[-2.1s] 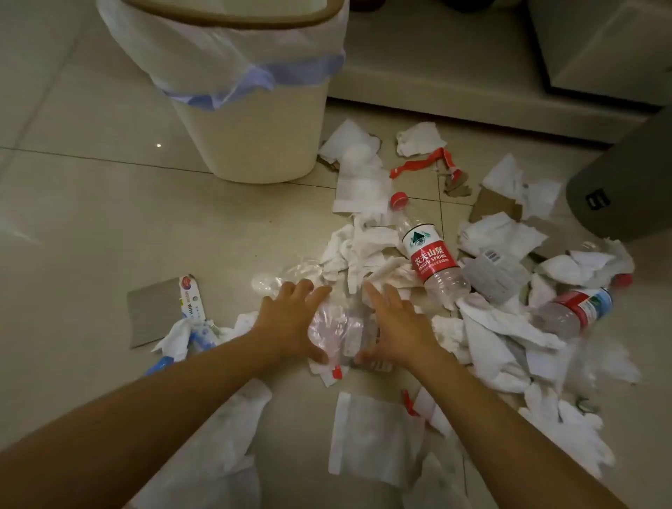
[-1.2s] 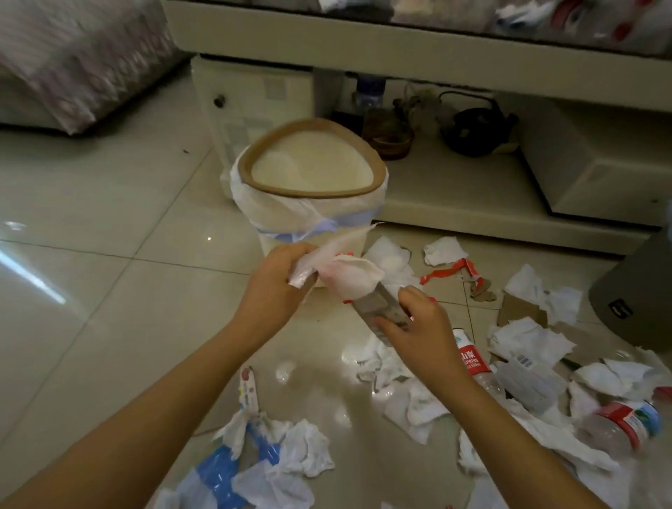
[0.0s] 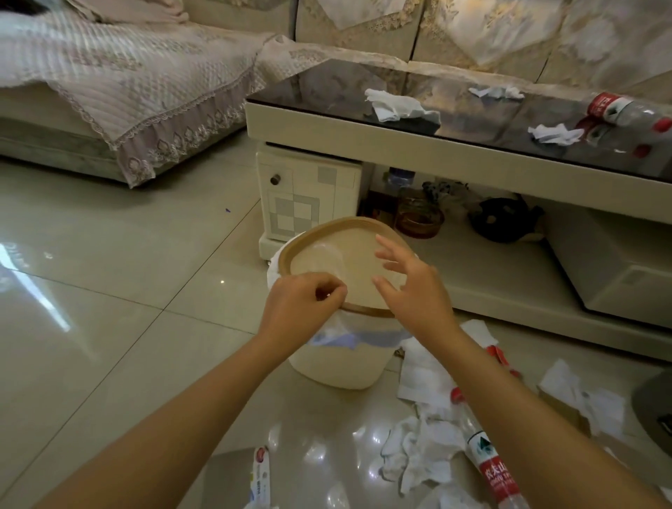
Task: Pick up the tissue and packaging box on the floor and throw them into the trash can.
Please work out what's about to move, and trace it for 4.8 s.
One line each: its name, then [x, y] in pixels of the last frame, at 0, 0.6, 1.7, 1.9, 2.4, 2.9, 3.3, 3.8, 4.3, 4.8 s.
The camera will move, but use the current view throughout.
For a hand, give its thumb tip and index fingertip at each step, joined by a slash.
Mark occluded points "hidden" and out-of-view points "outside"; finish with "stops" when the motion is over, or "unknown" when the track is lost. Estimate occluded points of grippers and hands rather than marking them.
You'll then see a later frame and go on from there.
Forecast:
grey and blue flat package: [245, 479] [245, 479] [245, 479] [245, 479] outside outside outside outside [299, 444] [345, 265]
crumpled white tissue: outside outside outside outside outside outside outside outside [404, 426] [432, 277]
left hand: [343, 286]/[348, 288] [289, 484]/[285, 442] outside/[249, 459] outside/[249, 450] outside/[249, 463] outside/[298, 501] outside/[272, 494] outside [304, 438]/[307, 422] [348, 260]/[350, 243]
right hand: [373, 275]/[378, 232] [339, 480]/[329, 452] outside outside outside outside outside outside [418, 424]/[421, 432] [437, 287]/[437, 285]

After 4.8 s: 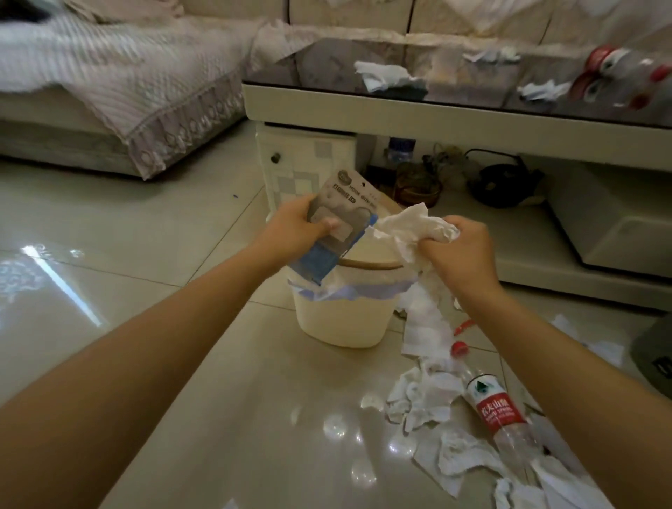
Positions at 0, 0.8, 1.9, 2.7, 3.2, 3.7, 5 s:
crumpled white tissue: [413, 228] [361, 227] hidden hidden hidden hidden hidden
large flat white tissue sheets: outside outside outside outside outside [301, 442] hidden
left hand: [339, 219]/[340, 206] [327, 222]/[315, 208] outside/[224, 473] [267, 489]/[258, 474] [280, 489]/[272, 473] [281, 415]/[272, 397] [358, 248]/[357, 242]
right hand: [420, 239]/[421, 237] [370, 208]/[388, 195] outside/[282, 501] outside/[309, 502] outside [378, 428]/[370, 426] [379, 261]/[379, 249]

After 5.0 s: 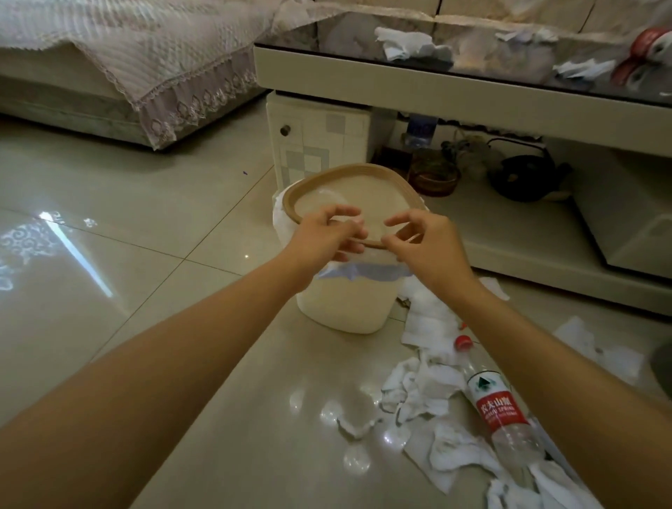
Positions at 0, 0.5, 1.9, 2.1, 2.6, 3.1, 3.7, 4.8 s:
crumpled white tissue wad: [420, 386] [420, 386] [420, 386] [426, 383] [423, 396] [381, 414] [398, 201] hidden
partly crumpled white tissue: [452, 451] [452, 451] [452, 451] [452, 451] [423, 451] [420, 439] [412, 236] hidden
left hand: [361, 218]/[361, 212] [305, 466]/[307, 454] [383, 413]/[375, 403] [410, 398]/[405, 369] [400, 398]/[410, 383] [362, 423]/[366, 413] [383, 213]/[387, 202] [434, 342]/[442, 305]
right hand: [383, 234]/[384, 222] [398, 422]/[399, 412] [443, 467]/[444, 450] [444, 468]/[451, 447] [431, 468]/[427, 427] [421, 445]/[411, 419] [408, 238]/[410, 226] [468, 368]/[468, 319]

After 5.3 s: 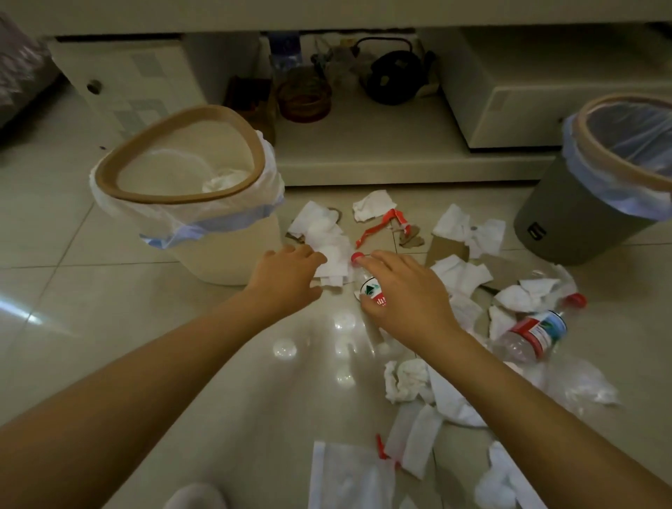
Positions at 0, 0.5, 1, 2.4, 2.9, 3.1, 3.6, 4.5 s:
flat white tissues with cardboard scrap: [323, 239] [323, 239] [326, 240] [351, 234] [332, 175] [283, 141] [208, 151] [224, 185]
left hand: [323, 281]/[325, 250] [327, 267]/[328, 237] [335, 239]/[327, 225] [337, 221]/[333, 213] [323, 160]/[312, 149] [258, 120]/[244, 110] [168, 134]/[168, 115] [372, 211]/[373, 204]
right hand: [360, 291]/[358, 254] [379, 278]/[376, 249] [338, 272]/[341, 247] [363, 245]/[362, 231] [342, 177]/[348, 163] [300, 143]/[304, 126] [193, 140]/[197, 100] [393, 241]/[393, 220]

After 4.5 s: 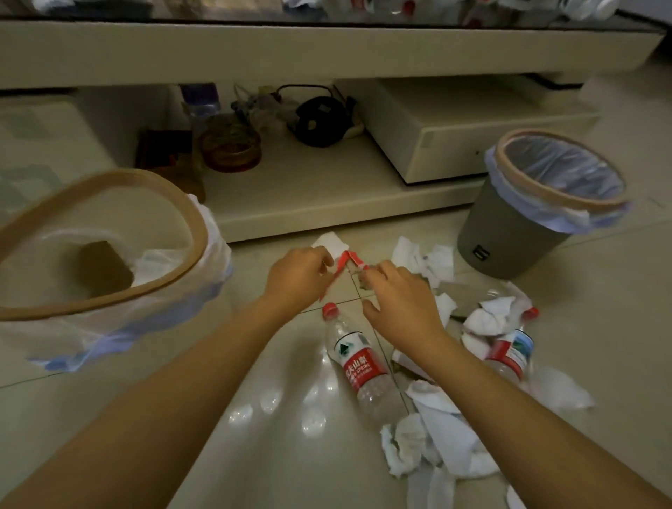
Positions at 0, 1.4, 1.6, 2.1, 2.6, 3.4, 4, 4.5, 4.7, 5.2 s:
torn red packaging strip: [348, 259] [406, 264] [406, 269] [402, 270] [356, 244] [241, 147] [51, 195] [45, 272] [27, 285] [27, 285]
small white paper scrap: [330, 245] [404, 274] [406, 281] [404, 277] [362, 249] [263, 160] [86, 209] hidden hidden hidden
brown cardboard piece: [405, 285] [405, 285] [405, 285] [401, 299] [371, 277] [264, 207] [45, 260] [45, 291] hidden hidden
white tissue and barcode packet: hidden [414, 324] [416, 324] [420, 333] [403, 316] [332, 245] [132, 249] [112, 254] [109, 255] [127, 262]
left hand: [334, 266]/[332, 258] [408, 278]/[401, 265] [410, 286]/[395, 266] [404, 290]/[397, 283] [365, 267]/[361, 263] [268, 175]/[252, 171] [71, 232]/[64, 221] [76, 212]/[92, 161] [95, 224]/[110, 172] [141, 228]/[143, 203]
right hand: [365, 298]/[360, 273] [405, 336]/[419, 309] [405, 336]/[419, 309] [416, 343]/[422, 321] [420, 302]/[419, 295] [356, 205]/[348, 199] [163, 194]/[147, 193] [126, 201]/[126, 206] [111, 189]/[113, 191] [120, 250]/[143, 234]

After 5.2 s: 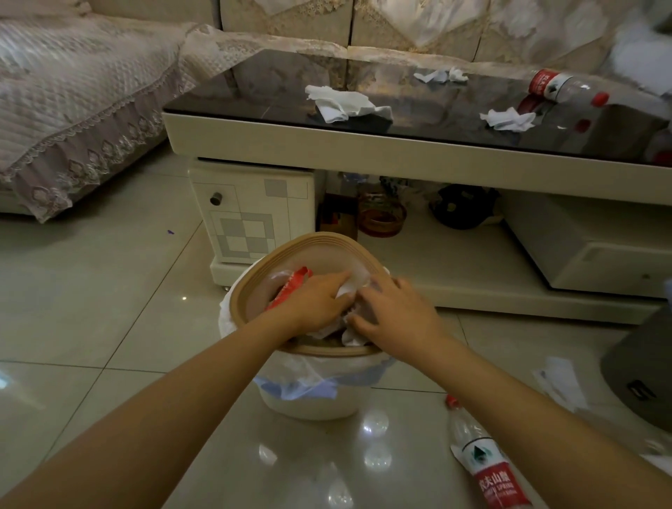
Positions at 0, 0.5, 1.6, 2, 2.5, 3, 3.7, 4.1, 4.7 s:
white tissue and barcode packet: [346, 320] [369, 327] hidden hidden hidden hidden hidden hidden [346, 335]
bunch of long white tissues: outside outside outside outside outside outside [514, 504] [539, 486] [485, 353]
small crumpled off-white tissue: outside outside outside outside outside outside outside outside [516, 419]
left hand: [353, 291]/[350, 268] [361, 296]/[364, 271] outside/[649, 506] outside outside [578, 475]/[566, 477] [534, 470]/[524, 472] [545, 454]/[534, 449] [473, 331]/[466, 333]
right hand: [346, 310]/[356, 297] [372, 315]/[370, 291] outside outside outside outside outside outside [516, 400]/[523, 389]

